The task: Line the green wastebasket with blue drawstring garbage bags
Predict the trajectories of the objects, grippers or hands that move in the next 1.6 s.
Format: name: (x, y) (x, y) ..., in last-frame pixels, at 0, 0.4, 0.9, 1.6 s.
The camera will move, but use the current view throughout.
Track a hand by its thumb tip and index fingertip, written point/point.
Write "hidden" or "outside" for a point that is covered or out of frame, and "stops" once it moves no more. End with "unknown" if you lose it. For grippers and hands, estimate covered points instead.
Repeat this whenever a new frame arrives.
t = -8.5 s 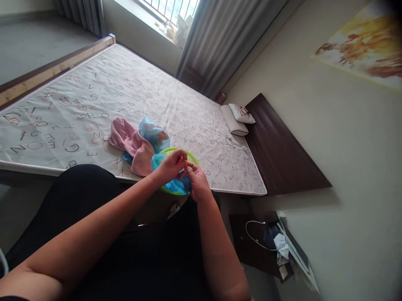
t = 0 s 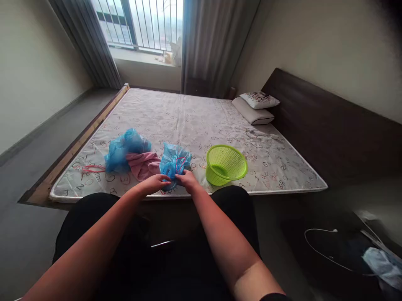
left hand: (172, 184)/(170, 184) (170, 171)/(176, 164) (166, 164)/(171, 161) unknown
right hand: (170, 173)/(175, 173) (173, 170)/(176, 164) (187, 162)/(187, 160) (189, 168)/(185, 166)

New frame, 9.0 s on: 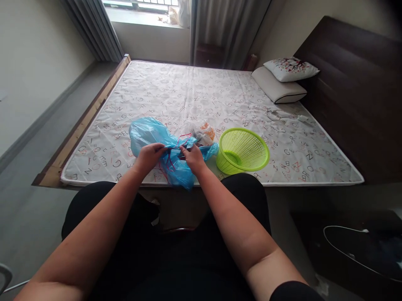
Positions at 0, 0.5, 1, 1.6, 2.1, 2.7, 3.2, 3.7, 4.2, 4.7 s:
larger blue drawstring garbage bag: (150, 136) (152, 134) (156, 136) (159, 136) (162, 137) stops
left hand: (167, 149)/(165, 151) (171, 144)/(169, 148) (170, 149)/(170, 153) (174, 151)/(175, 151) (179, 157)/(179, 159) (176, 149)/(174, 150) (174, 146)/(172, 151) (178, 150)/(177, 147) (177, 151)/(174, 152) (173, 149)/(170, 145)
right hand: (178, 146)/(181, 147) (177, 146)/(180, 147) (179, 148)/(181, 151) (178, 151)/(180, 151) (187, 150)/(185, 148) (178, 146)/(179, 144) (180, 148)/(180, 150) (183, 146)/(182, 147) (178, 152)/(174, 151) (179, 145)/(181, 147)

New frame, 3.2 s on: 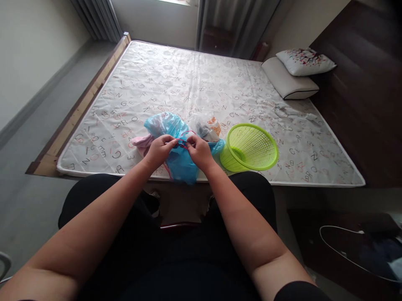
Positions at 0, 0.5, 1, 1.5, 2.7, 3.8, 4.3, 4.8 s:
larger blue drawstring garbage bag: (166, 128) (167, 128) (168, 129) (168, 128) (167, 138) (165, 141) (173, 149) (175, 145)
left hand: (179, 139)/(176, 144) (184, 145)/(182, 141) (183, 145)/(179, 146) (178, 143)/(175, 138) (137, 122)/(134, 121) (122, 112)/(125, 116) (172, 138)/(169, 130) (168, 148)/(167, 150)
right hand: (185, 143)/(185, 144) (189, 141)/(187, 141) (183, 146)/(178, 145) (185, 139)/(187, 141) (189, 142)/(193, 140) (198, 138)/(198, 136) (180, 138)/(182, 136) (203, 124)/(204, 132)

